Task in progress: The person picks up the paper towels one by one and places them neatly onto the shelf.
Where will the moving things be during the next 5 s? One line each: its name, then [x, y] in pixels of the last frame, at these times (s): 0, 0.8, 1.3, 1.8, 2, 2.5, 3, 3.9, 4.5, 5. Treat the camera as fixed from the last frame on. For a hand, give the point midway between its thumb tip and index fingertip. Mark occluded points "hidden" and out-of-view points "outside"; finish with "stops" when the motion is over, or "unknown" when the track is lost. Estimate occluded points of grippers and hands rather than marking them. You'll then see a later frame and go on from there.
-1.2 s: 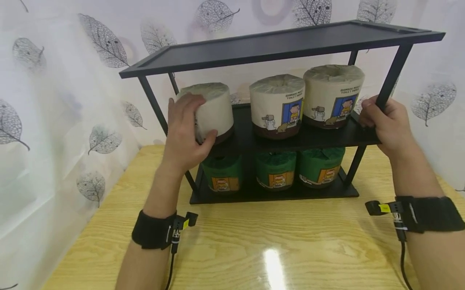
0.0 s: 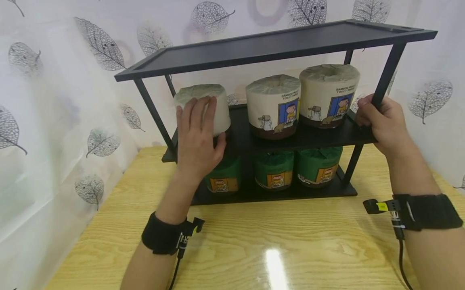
left hand: [218, 115] [213, 114] [207, 115] [202, 115] [203, 115] [221, 118] [219, 117] [213, 116] [211, 116] [209, 118]

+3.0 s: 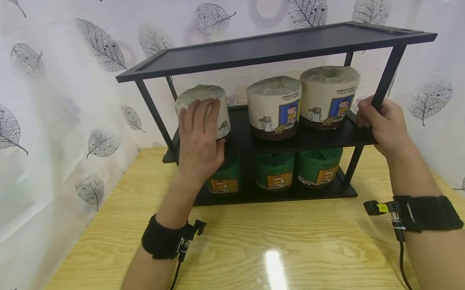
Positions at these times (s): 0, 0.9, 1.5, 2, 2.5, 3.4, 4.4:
left hand: [220, 118] [213, 117] [212, 117] [210, 118] [218, 116] [219, 116] [210, 116]

